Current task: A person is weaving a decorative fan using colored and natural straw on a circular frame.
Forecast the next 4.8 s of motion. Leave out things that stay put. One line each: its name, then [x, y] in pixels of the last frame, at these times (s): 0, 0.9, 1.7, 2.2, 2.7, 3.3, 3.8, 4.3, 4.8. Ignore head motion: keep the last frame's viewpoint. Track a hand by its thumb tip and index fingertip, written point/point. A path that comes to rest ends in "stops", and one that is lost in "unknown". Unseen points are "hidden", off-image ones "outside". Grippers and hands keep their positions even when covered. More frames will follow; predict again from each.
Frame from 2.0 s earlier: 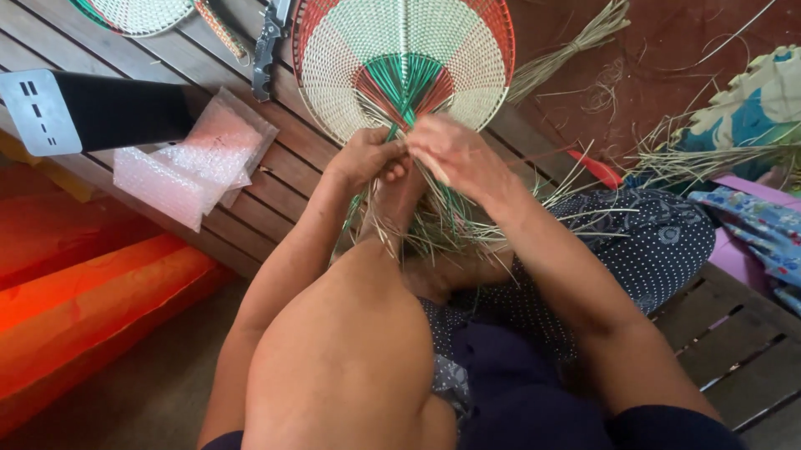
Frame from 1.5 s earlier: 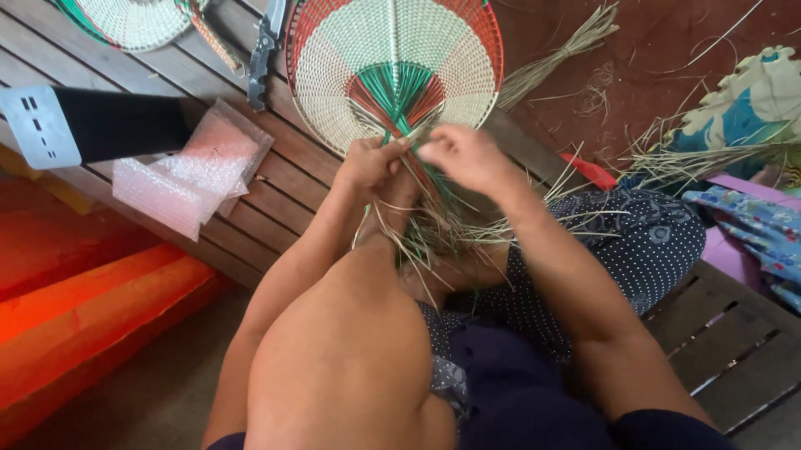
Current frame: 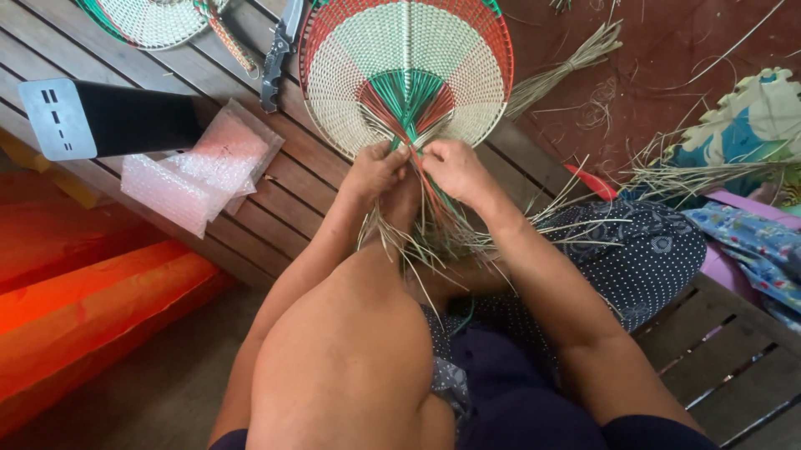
left hand: [409, 149]/[404, 162] [405, 158]/[401, 167] [352, 219]/[342, 222] [346, 155]/[352, 122] [401, 148]/[391, 150] [394, 145]/[397, 153] [400, 154]/[401, 153] [400, 150]/[398, 152] [395, 164]/[396, 162]
right hand: [418, 162]/[419, 159] [408, 153]/[414, 157] [414, 148]/[422, 155] [409, 150]/[415, 156] [408, 150]/[413, 153] [410, 149]/[418, 155] [405, 148]/[414, 155] [407, 157]/[410, 155] [415, 162]/[411, 152]

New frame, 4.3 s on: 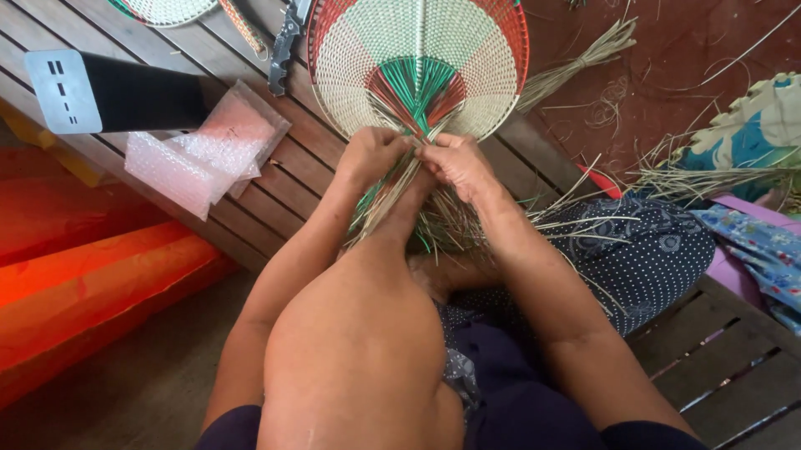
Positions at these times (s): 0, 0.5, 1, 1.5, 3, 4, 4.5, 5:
left hand: [409, 144]/[407, 146] [403, 157]/[404, 156] [402, 160]/[405, 158] [414, 188]/[415, 192] [412, 158]/[413, 142] [410, 157]/[410, 153] [414, 144]/[415, 149] [418, 134]/[408, 150]
right hand: [416, 151]/[418, 150] [423, 157]/[419, 147] [418, 154]/[418, 145] [417, 155]/[417, 148] [412, 159]/[416, 144] [415, 156]/[419, 146] [416, 148]/[416, 148] [410, 156]/[416, 167]

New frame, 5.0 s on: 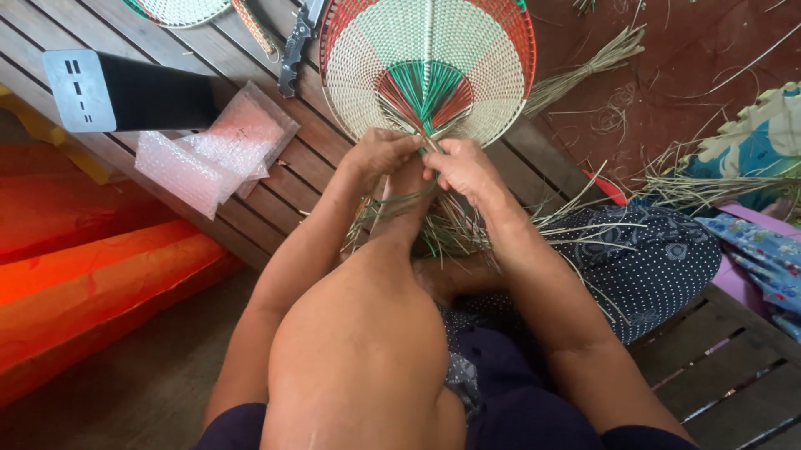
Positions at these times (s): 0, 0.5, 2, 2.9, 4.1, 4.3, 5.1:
left hand: [426, 138]/[416, 153] [417, 149]/[419, 155] [419, 151]/[419, 158] [419, 156]/[421, 156] [426, 140]/[425, 149] [423, 145]/[420, 154] [432, 142]/[427, 150]
right hand: [418, 160]/[424, 170] [490, 247]/[504, 259] [427, 160]/[431, 157] [430, 167]/[428, 166] [436, 156]/[440, 161] [432, 174]/[440, 184] [433, 148]/[433, 148]

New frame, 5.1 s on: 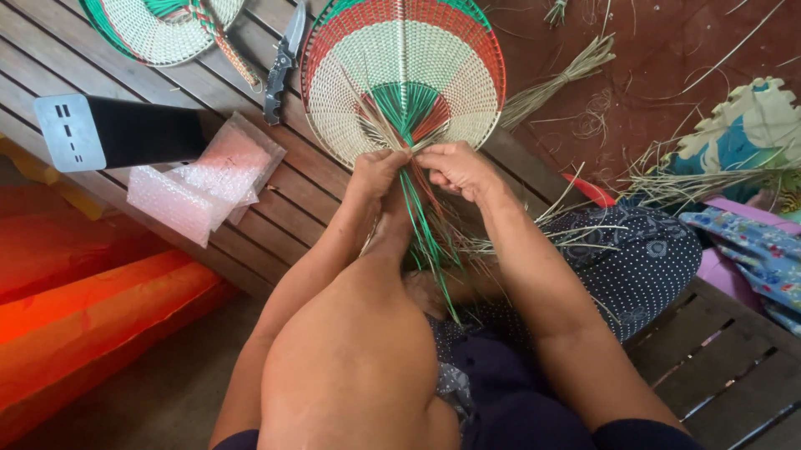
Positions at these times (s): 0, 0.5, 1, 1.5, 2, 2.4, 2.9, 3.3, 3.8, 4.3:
right hand: [415, 160]/[415, 159] [420, 163]/[421, 162] [411, 157]/[415, 156] [431, 170]/[433, 178] [399, 200]/[402, 202] [428, 246]/[441, 250] [445, 167]/[448, 151] [412, 162]/[415, 163] [422, 158]/[418, 140] [415, 167]/[409, 166]

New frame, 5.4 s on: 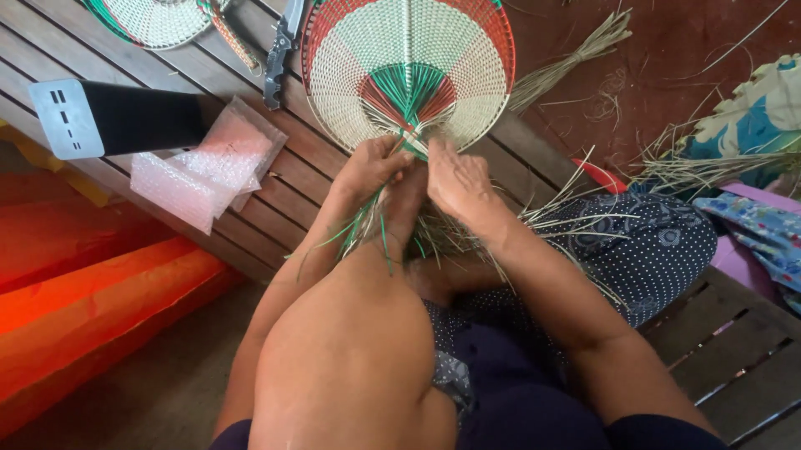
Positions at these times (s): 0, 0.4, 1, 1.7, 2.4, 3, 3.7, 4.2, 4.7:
left hand: [413, 156]/[407, 156] [410, 156]/[408, 157] [412, 176]/[406, 168] [409, 151]/[408, 161] [403, 159]/[402, 172] [393, 169]/[388, 179] [358, 146]/[354, 143] [405, 137]/[400, 144] [406, 135]/[404, 141]
right hand: [433, 173]/[430, 157] [429, 129]/[433, 151] [434, 158]/[432, 161] [412, 153]/[421, 151] [403, 156]/[412, 159] [408, 149]/[422, 155] [407, 148]/[409, 152] stops

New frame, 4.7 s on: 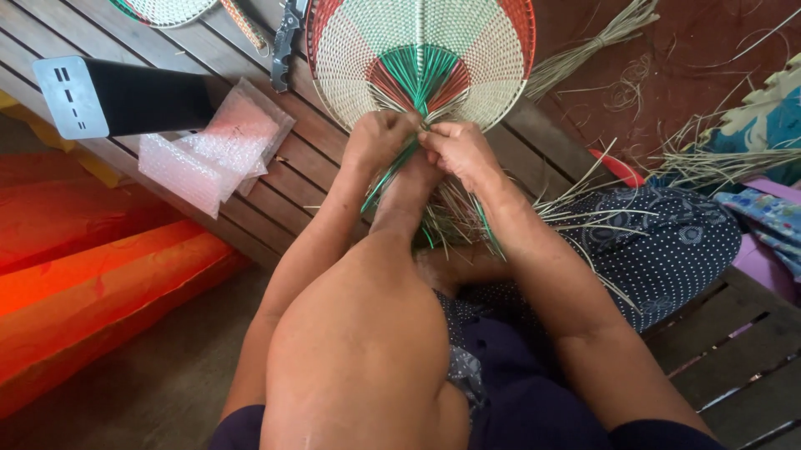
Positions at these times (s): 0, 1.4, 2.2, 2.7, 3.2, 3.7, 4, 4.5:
left hand: [415, 120]/[413, 126] [398, 134]/[406, 132] [395, 141]/[405, 137] [396, 142]/[410, 142] [391, 149]/[407, 142] [396, 160]/[410, 158] [402, 164]/[410, 169] [418, 170]/[421, 175]
right hand: [417, 135]/[419, 138] [415, 134]/[421, 141] [416, 134]/[428, 145] [415, 134]/[427, 145] [416, 137]/[427, 145] [419, 136]/[428, 144] [427, 148]/[434, 148] [422, 161]/[431, 156]

